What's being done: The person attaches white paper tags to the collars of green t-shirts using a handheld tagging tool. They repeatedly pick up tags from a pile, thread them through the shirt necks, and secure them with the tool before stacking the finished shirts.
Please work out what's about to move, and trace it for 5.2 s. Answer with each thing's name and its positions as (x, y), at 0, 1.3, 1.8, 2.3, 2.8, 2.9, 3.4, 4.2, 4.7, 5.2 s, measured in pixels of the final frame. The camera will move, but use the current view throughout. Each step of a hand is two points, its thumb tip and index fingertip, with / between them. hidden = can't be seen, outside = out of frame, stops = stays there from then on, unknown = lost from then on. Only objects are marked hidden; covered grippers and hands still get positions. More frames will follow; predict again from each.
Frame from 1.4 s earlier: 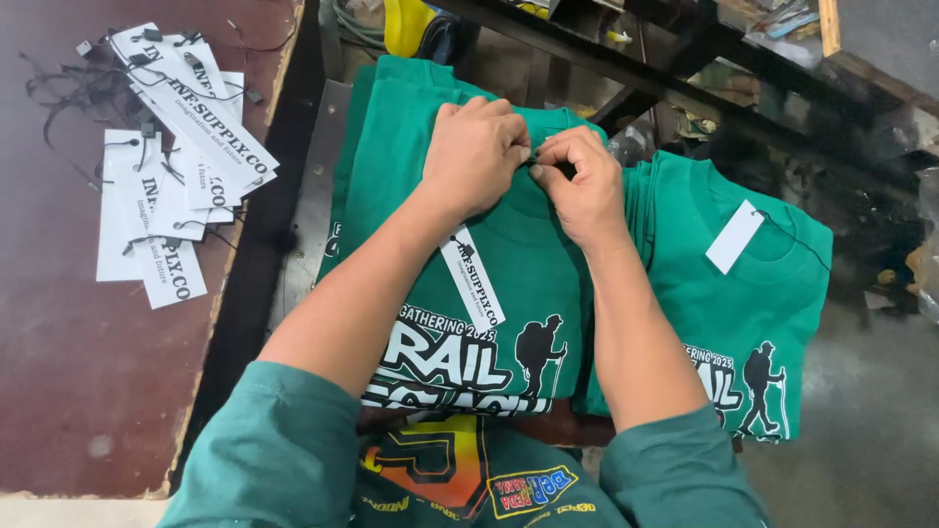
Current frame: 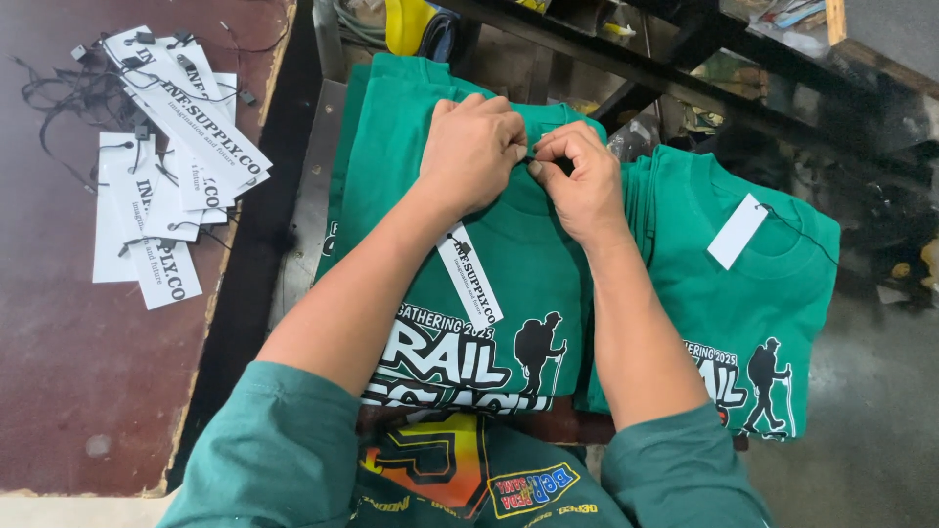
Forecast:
right hand: (532, 164)/(541, 164) (539, 161)/(545, 166) (536, 158)/(544, 163) (538, 158)/(545, 162) (539, 158)/(544, 162) (537, 158)/(544, 162) (564, 147)/(555, 146) (559, 153)/(562, 152) (551, 153)/(553, 161) (553, 159)/(559, 162)

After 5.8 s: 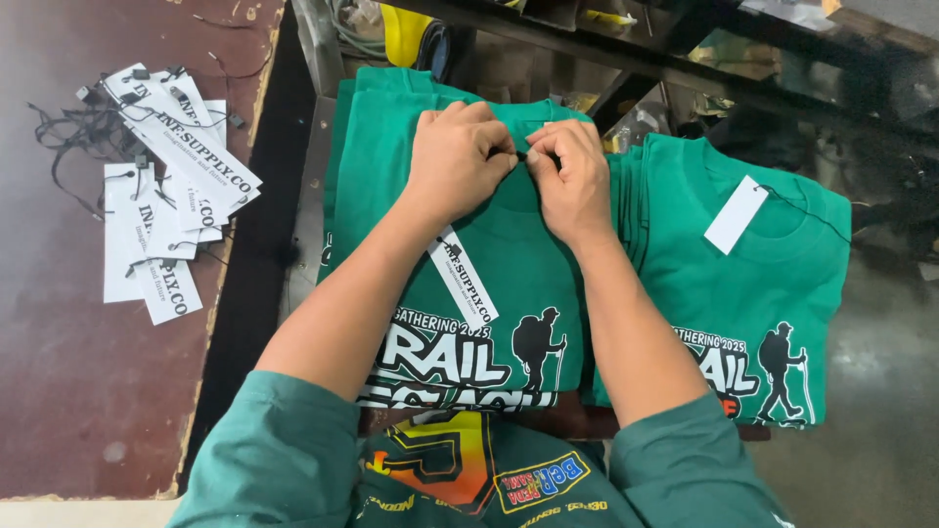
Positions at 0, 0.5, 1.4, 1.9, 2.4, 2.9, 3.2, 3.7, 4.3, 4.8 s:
right hand: (533, 147)/(539, 159) (533, 152)/(536, 160) (540, 145)/(538, 150) (542, 154)/(545, 155) (536, 156)/(538, 155) (533, 145)/(537, 153) (523, 151)/(529, 155) (522, 146)/(525, 154) (527, 151)/(524, 145) (515, 152)/(526, 159)

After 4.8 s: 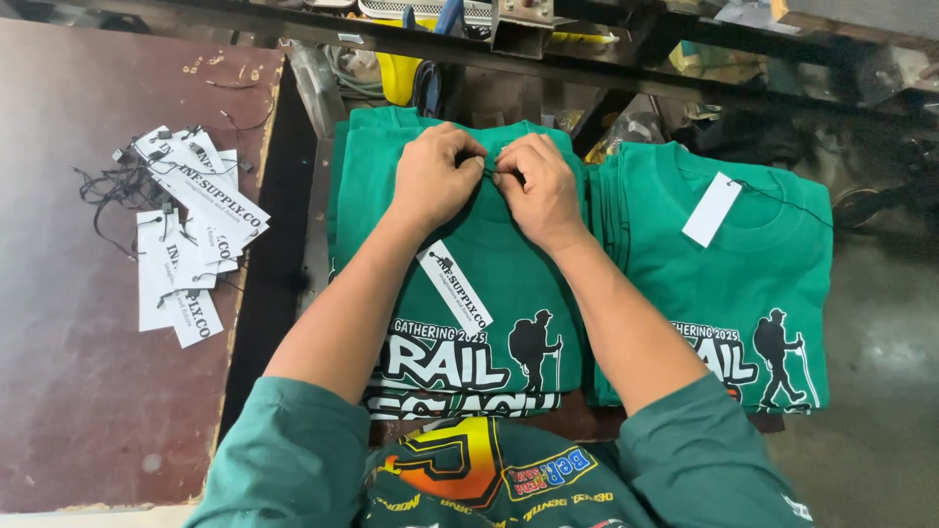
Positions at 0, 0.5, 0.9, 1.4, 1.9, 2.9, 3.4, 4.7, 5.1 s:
white paper tag with black string: (455, 287) (454, 287) (453, 289) (450, 289) (449, 290) (451, 289) (470, 265) (488, 198) (500, 211)
left hand: (478, 162)/(481, 159) (483, 169)/(476, 168) (487, 176)/(481, 170) (490, 175)/(482, 176) (491, 178)/(482, 179) (494, 174)/(482, 176) (478, 137)/(478, 135) (503, 325)/(524, 314) (514, 344)/(531, 318)
right hand: (494, 169)/(503, 174) (513, 177)/(517, 177) (514, 164)/(518, 176) (516, 171)/(517, 174) (521, 163)/(514, 167) (509, 166)/(514, 176) (617, 146)/(609, 147) (667, 241)/(676, 239) (678, 230)/(687, 203)

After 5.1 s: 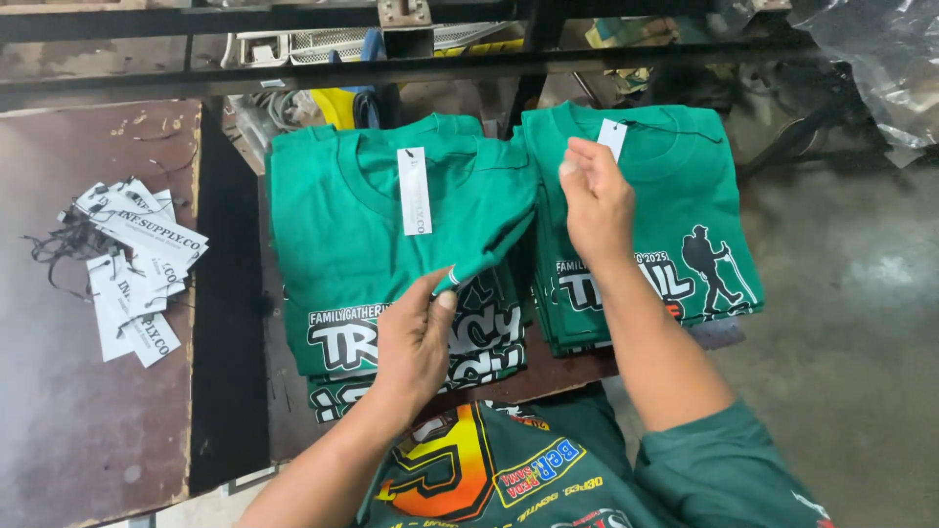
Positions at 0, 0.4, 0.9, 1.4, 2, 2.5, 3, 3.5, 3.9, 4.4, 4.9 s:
green folded printed t-shirt: (403, 246) (411, 249) (406, 242) (416, 234) (631, 217) (639, 224) (609, 208) stops
white paper tag with black string: (415, 191) (416, 191) (415, 188) (413, 177) (622, 156) (636, 168) stops
left hand: (444, 297)/(456, 273) (500, 325)/(498, 294) (441, 348)/(437, 298) (391, 335)/(418, 313) (650, 291)/(656, 266) (664, 337)/(672, 283) (489, 214)/(477, 179) (415, 251)/(383, 210) (416, 264)/(382, 222) (333, 294)/(312, 269) unknown
right hand: (570, 169)/(572, 144) (515, 171)/(522, 140) (506, 181)/(520, 138) (508, 159)/(513, 113) (713, 153)/(723, 111) (720, 167)/(726, 125) (598, 167)/(590, 139) (407, 189)/(406, 149) (414, 194)/(411, 157) (256, 221)/(236, 200) (242, 215)/(231, 205)

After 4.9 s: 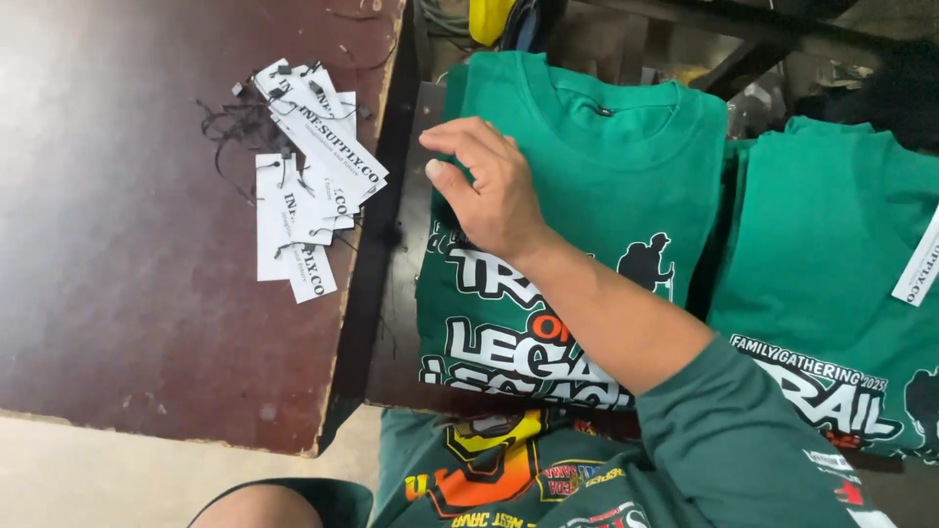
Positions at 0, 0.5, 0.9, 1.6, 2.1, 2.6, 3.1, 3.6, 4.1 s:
white paper tag with black string: (329, 148) (329, 148) (335, 146) (264, 87) (207, 108) (240, 89) (214, 65) (220, 36) (275, 9)
white paper tag with black string: hidden hidden hidden (374, 176) (331, 189) (289, 201) stops
right hand: (434, 161)/(424, 144) (350, 154)/(360, 125) (366, 151)/(374, 146) (367, 141)/(354, 112) (269, 167)/(295, 163) (234, 40)/(222, 10) (174, 58)/(146, 37) (162, 7)/outside outside

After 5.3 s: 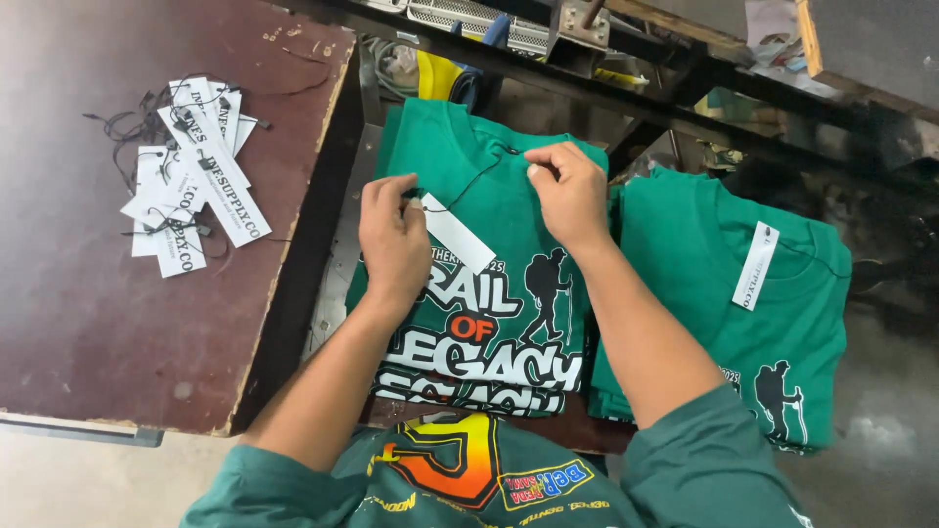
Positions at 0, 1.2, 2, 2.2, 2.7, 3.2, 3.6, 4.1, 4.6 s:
left hand: (409, 204)/(409, 180) (531, 160)/(529, 157) (532, 157)/(531, 149) (535, 166)/(532, 159) (528, 160)/(531, 152) (498, 131)/(502, 131) (495, 131)/(497, 129) (508, 144)/(507, 142) (503, 138)/(502, 139)
right hand: (535, 168)/(527, 159) (550, 137)/(545, 142) (546, 142)/(546, 144) (541, 144)/(544, 146) (536, 152)/(538, 158) (531, 150)/(529, 141) (513, 150)/(520, 155) (527, 126)/(527, 135) (527, 151)/(529, 145)

